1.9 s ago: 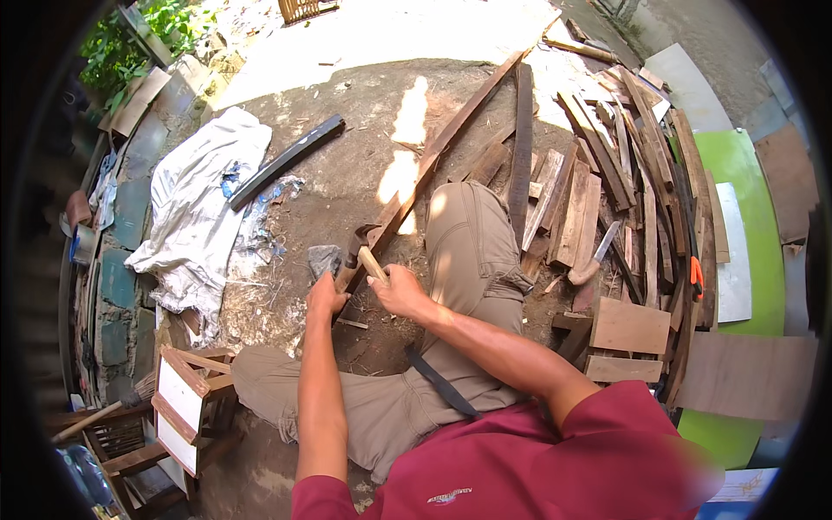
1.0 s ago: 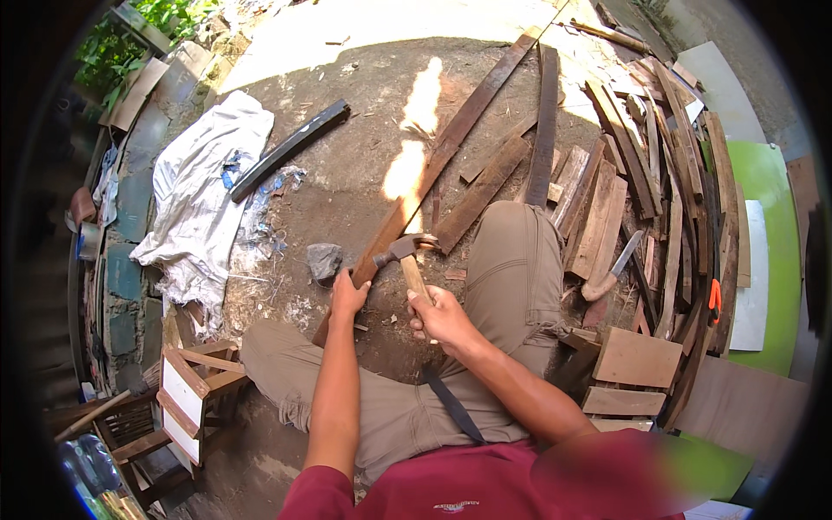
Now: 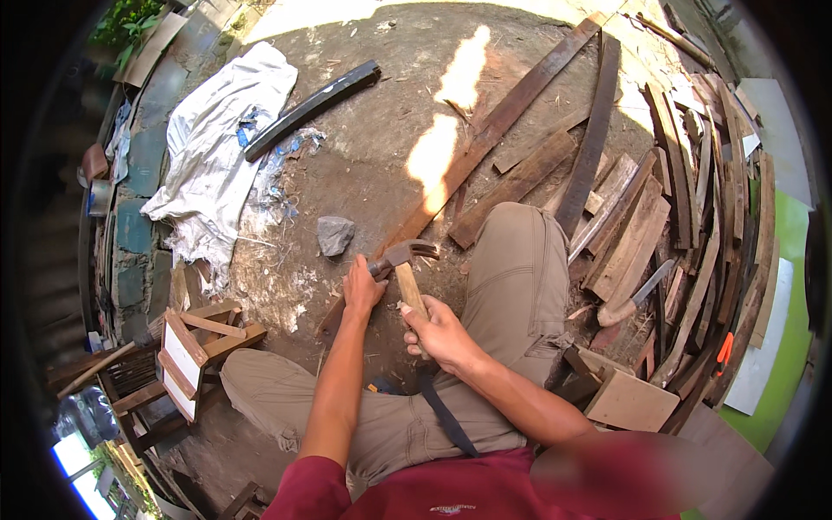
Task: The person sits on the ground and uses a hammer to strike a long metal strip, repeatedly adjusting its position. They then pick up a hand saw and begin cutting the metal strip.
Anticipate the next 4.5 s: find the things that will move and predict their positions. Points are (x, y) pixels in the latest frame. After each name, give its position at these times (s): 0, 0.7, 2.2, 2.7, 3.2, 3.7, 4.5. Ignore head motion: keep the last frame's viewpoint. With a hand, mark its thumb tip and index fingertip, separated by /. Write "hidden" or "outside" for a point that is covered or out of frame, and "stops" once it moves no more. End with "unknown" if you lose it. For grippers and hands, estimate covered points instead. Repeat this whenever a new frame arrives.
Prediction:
claw hammer with wooden handle: (408, 283) (432, 225) (478, 231) (501, 201) (529, 224) (515, 264) (475, 152)
long reddish-brown wooden plank: (473, 156) (504, 113) (504, 113) (504, 113) (504, 113) (502, 125) (507, 112)
left hand: (385, 283)/(366, 260) (297, 255)/(283, 240) (446, 134)/(446, 129) (425, 134)/(437, 123) (480, 165)/(460, 158) (481, 167)/(465, 164) (464, 184)/(466, 173)
right hand: (401, 307)/(403, 312) (435, 281)/(429, 249) (505, 221)/(509, 225) (520, 203)/(524, 205) (543, 242)/(552, 242) (517, 284)/(532, 288) (469, 144)/(478, 143)

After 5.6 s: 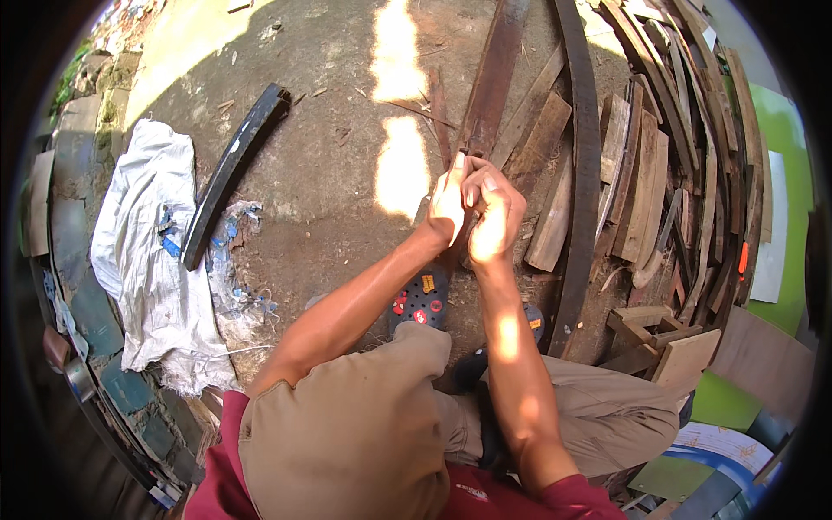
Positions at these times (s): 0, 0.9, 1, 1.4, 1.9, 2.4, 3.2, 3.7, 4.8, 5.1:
claw hammer with wooden handle: (473, 195) (498, 247) (499, 249) (474, 260) (508, 264) (513, 262) (484, 261) (489, 196) (494, 123) (499, 131)
left hand: (451, 156)/(487, 177) (481, 204)/(487, 202) (460, 195)/(467, 190) (459, 191)/(472, 209) (459, 167)/(434, 136) (471, 142)/(471, 124) (498, 241)/(497, 205) (474, 196)/(456, 150) (463, 190)/(454, 176) (448, 155)/(445, 144)
right hand: (490, 183)/(473, 201) (534, 308)/(519, 311) (546, 319)/(527, 318) (521, 314)/(510, 321) (542, 262)/(522, 289) (538, 238)/(525, 252) (545, 200)/(476, 199) (476, 202)/(478, 203) (483, 125)/(488, 136) (493, 163)/(507, 144)

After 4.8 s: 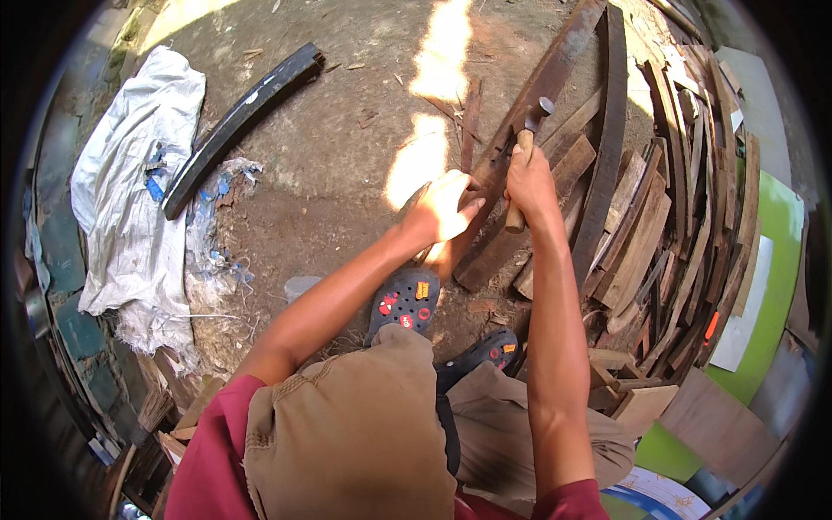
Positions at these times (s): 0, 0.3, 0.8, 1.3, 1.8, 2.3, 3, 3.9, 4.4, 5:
claw hammer with wooden handle: (524, 147) (530, 157) (533, 135) (535, 124) (534, 140) (552, 118) (542, 125) (542, 125) (533, 112) (525, 135)
left hand: (479, 205)/(473, 188) (474, 166)/(473, 154) (453, 147)/(462, 140) (462, 139)/(467, 132) (475, 158)/(484, 145) (551, 116)/(554, 93) (469, 167)/(470, 157) (543, 175)/(551, 101) (574, 126)/(563, 112) (525, 120)/(505, 156)
right hand: (515, 147)/(515, 159) (518, 188)/(534, 172) (541, 157)/(525, 171) (557, 115)/(547, 139) (564, 139)/(546, 163) (579, 85)/(558, 111) (551, 166)/(599, 170) (578, 239)/(612, 225) (603, 232)/(622, 205) (600, 239)/(619, 221)

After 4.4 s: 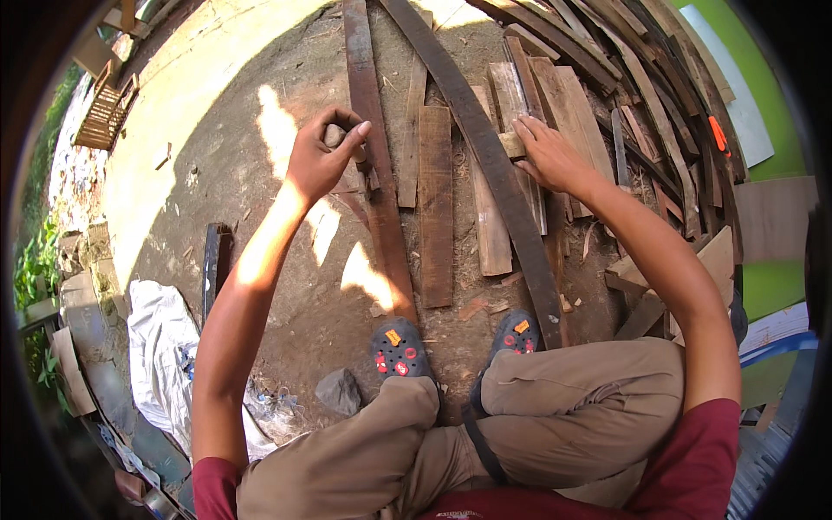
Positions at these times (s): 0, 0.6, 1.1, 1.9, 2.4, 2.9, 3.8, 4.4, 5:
claw hammer with wooden handle: (348, 146) (351, 171) (363, 181) (367, 190) (365, 179) (355, 178) (382, 213) (389, 212) (357, 188)
small pale wooden block: (512, 144) (521, 150) (410, 135) (387, 140) (382, 133) (382, 139) (382, 148) stops
left hand: (368, 129)/(359, 126) (318, 177)/(336, 209) (343, 200)/(354, 230) (333, 177)/(365, 191) (375, 188)/(377, 190) (357, 189)/(370, 187) (405, 254)/(396, 250) (412, 258)/(401, 248) (350, 212)/(344, 223)
right hand: (526, 159)/(518, 121) (532, 166)/(531, 136) (422, 150)/(419, 120) (397, 158)/(391, 128) (391, 151)/(389, 122) (391, 157)/(388, 126) (367, 197)/(386, 213) (366, 223)/(387, 222) (387, 159)/(382, 139)

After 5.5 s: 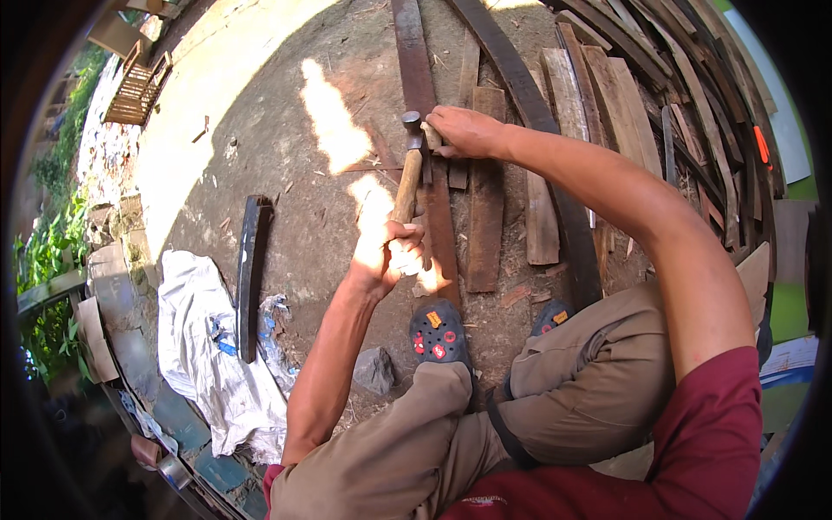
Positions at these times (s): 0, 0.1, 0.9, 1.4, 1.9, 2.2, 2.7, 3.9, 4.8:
claw hammer with wooden handle: (410, 179) (411, 179) (414, 173) (409, 161) (403, 158) (410, 152) (413, 134) (408, 134) (344, 55)
left hand: (408, 222)/(399, 236) (410, 221)/(402, 236) (439, 212)/(422, 215) (435, 157)/(424, 178) (440, 177)/(413, 176) (396, 161)/(396, 186) (440, 127)/(423, 160) (450, 169)/(442, 170) (370, 41)/(367, 57)
right hand: (439, 150)/(435, 128) (440, 150)/(435, 127) (397, 190)/(401, 176) (397, 152)/(414, 159) (454, 166)/(461, 123) (410, 190)/(426, 153) (394, 153)/(403, 157) (387, 128)/(396, 155) (413, 33)/(440, 20)

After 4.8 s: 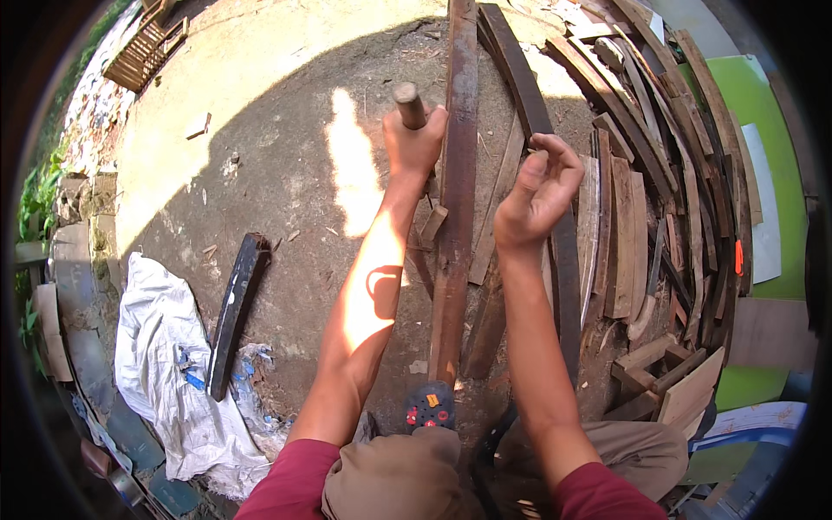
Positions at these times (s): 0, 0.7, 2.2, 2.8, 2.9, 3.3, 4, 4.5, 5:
claw hammer with wooden handle: (412, 117) (352, 257) (571, 288) (557, 353) (559, 351) (606, 305) (537, 285) (551, 277) (539, 321)
long reddish-brown wooden plank: (458, 182) (458, 182) (458, 182) (447, 246) (450, 245) (464, 266) (461, 298) stops
small pale wooden block: (432, 224) (432, 224) (432, 224) (432, 224) (432, 224) (432, 224) (414, 276) (395, 168) (404, 308)
left hand: (445, 113)/(436, 130) (312, 208)/(311, 242) (402, 371)/(375, 329) (456, 295)/(427, 258) (458, 296)/(428, 259) (468, 306)/(442, 279) (413, 267)/(399, 244) (375, 190)/(368, 150) (436, 296)/(426, 249)
right hand: (524, 154)/(541, 138) (409, 303)/(404, 297) (550, 286)/(540, 302) (556, 334)/(546, 344) (560, 331)/(548, 341) (591, 283)/(581, 304) (509, 277)/(524, 296) (523, 266)/(533, 289) (525, 334)/(521, 311)

